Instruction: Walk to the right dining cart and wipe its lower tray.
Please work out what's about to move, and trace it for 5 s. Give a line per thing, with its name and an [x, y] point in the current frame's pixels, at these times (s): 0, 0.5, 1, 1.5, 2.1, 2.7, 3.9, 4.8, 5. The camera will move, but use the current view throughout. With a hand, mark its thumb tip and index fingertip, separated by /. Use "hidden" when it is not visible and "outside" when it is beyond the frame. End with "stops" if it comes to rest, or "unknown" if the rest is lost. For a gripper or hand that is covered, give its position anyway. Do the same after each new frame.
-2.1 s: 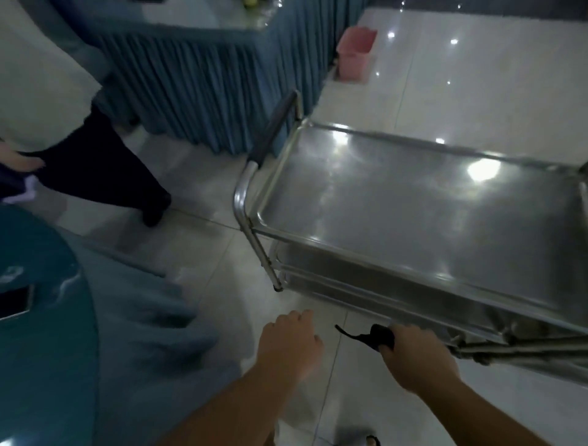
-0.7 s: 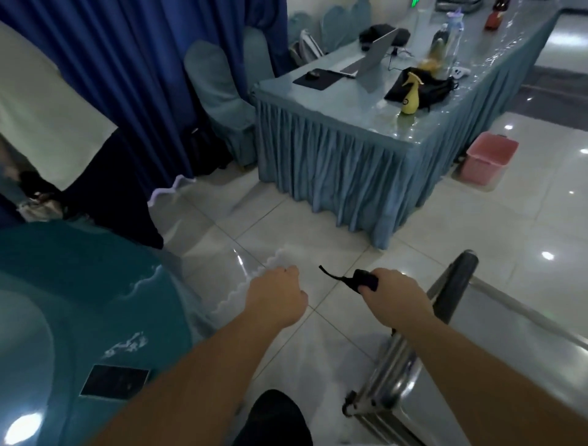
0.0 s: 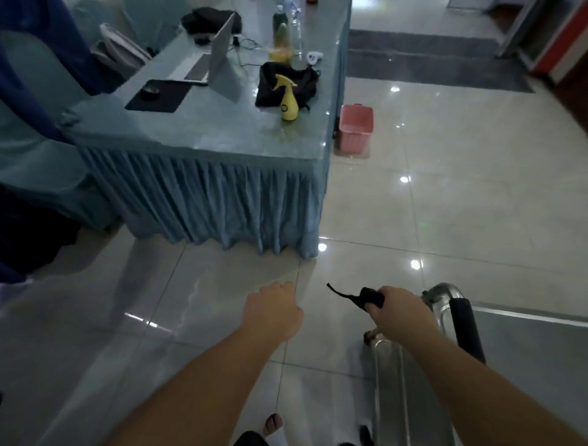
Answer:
black cleaning cloth: [370, 298] [394, 211] [455, 150] [535, 150] outside outside [566, 298] [564, 380] [566, 382]
left hand: [293, 302]/[290, 294] [340, 198]/[336, 197] [409, 133]/[406, 131] [503, 122]/[506, 125] outside outside outside [576, 366]/[579, 371] [577, 366]/[575, 368]
right hand: [368, 302]/[378, 308] [393, 213]/[400, 220] [453, 153]/[460, 160] [531, 149]/[529, 156] outside outside [568, 297]/[561, 292] [562, 375]/[564, 386] [567, 373]/[573, 387]

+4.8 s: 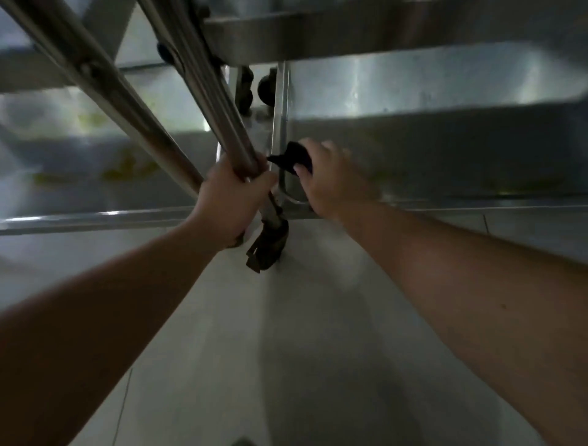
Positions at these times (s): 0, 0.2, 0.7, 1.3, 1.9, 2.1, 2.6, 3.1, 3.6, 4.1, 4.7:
black cleaning cloth: [297, 158] [280, 168] [469, 155] [294, 141] [271, 138] [298, 97] [287, 184] [327, 177] [400, 172] [467, 159] outside
left hand: [272, 171]/[266, 164] [270, 170]/[268, 174] [268, 165]/[269, 172] [273, 164]/[274, 172] [274, 169]/[272, 175] [276, 171]/[272, 175] [275, 172]/[272, 176] [272, 167]/[272, 176] [272, 224]/[259, 214] [391, 227]/[394, 221] [433, 176]/[416, 153]
right hand: [298, 166]/[302, 148] [270, 185]/[267, 164] [469, 162]/[483, 154] [300, 147]/[295, 126] [276, 150]/[267, 134] [296, 99]/[299, 90] [289, 196]/[278, 182] [329, 190]/[323, 174] [406, 183]/[398, 162] [455, 171]/[455, 153] outside

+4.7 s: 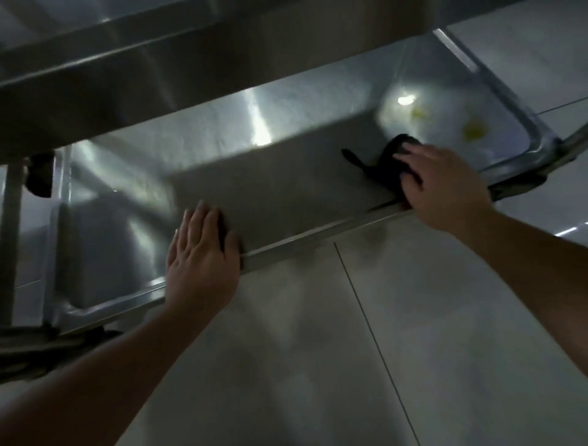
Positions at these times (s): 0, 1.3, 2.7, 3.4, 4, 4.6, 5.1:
black cleaning cloth: [395, 164] [349, 132] [318, 113] [231, 154] [198, 251] [250, 237] [464, 148]
left hand: [229, 233]/[213, 209] [233, 237]/[210, 210] [150, 254]/[128, 229] [153, 255]/[126, 229] [151, 254]/[127, 229] [182, 249]/[164, 214] [296, 205]/[278, 177]
right hand: [405, 175]/[399, 156] [349, 146]/[347, 132] [312, 119]/[327, 108] [234, 163]/[228, 149] [207, 267]/[194, 253] [258, 257]/[247, 239] [473, 149]/[470, 145]

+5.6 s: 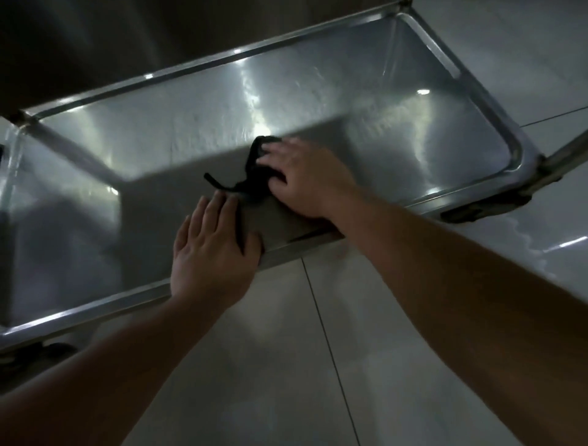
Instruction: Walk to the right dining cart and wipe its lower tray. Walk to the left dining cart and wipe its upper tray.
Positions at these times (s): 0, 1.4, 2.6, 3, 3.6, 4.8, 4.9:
black cleaning cloth: [263, 167] [208, 247] outside hidden hidden hidden hidden
left hand: [251, 229]/[229, 197] [72, 299]/[57, 262] unknown
right hand: [269, 180]/[258, 160] [200, 273]/[213, 241] outside unknown

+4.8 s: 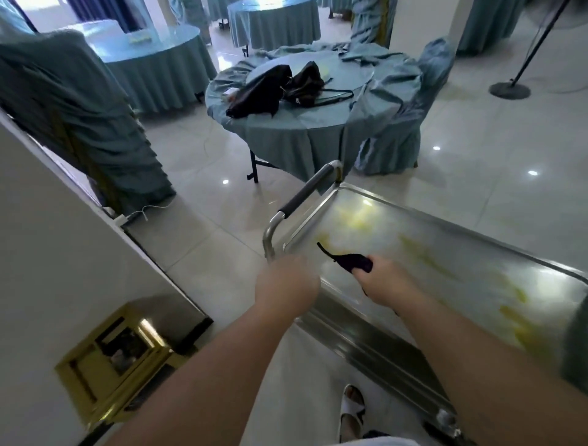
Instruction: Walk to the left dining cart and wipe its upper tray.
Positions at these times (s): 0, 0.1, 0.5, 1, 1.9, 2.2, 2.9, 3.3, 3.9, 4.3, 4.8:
black cleaning cloth: [356, 263] [354, 247] [354, 225] [330, 225] [291, 250] [321, 227] [317, 245] [335, 243] [352, 221] [332, 272] [388, 217]
left hand: [316, 271]/[304, 256] [319, 251]/[307, 236] [320, 217]/[313, 210] [310, 194]/[316, 191] [330, 181]/[332, 172] [327, 181]/[329, 171] [328, 183]/[330, 174] [327, 183]/[328, 173] [328, 187]/[328, 174] stops
right hand: [355, 268]/[362, 265] [355, 250]/[362, 251] [353, 226]/[359, 230] [327, 224]/[331, 230] [279, 253]/[282, 246] [303, 228]/[307, 220] [309, 253]/[313, 243] [330, 252]/[330, 242] [344, 230]/[346, 220] [330, 280]/[327, 272] [385, 222]/[387, 214]

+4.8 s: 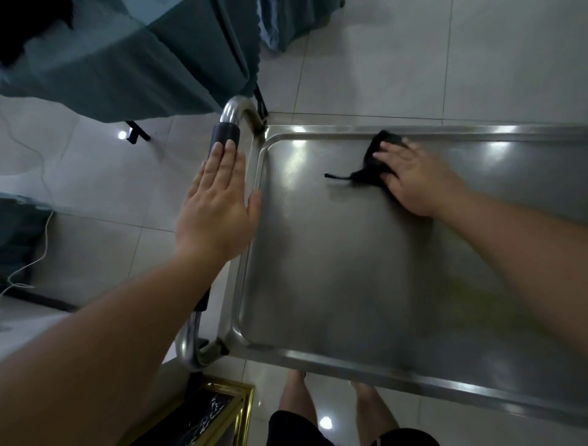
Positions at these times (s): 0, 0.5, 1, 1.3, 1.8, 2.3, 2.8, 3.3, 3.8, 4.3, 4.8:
black cleaning cloth: [382, 160] [404, 346] [455, 144] [459, 310] [495, 188] [413, 142] [286, 152] [443, 156] [289, 176] [436, 180] [313, 202]
right hand: [382, 176]/[375, 154] [415, 376]/[392, 345] [453, 159]/[450, 137] [467, 338]/[448, 305] [498, 206]/[492, 191] [397, 152]/[413, 137] [285, 167]/[284, 147] [424, 171]/[443, 157] [285, 195]/[286, 174] [418, 194]/[440, 179] [311, 222]/[309, 197]

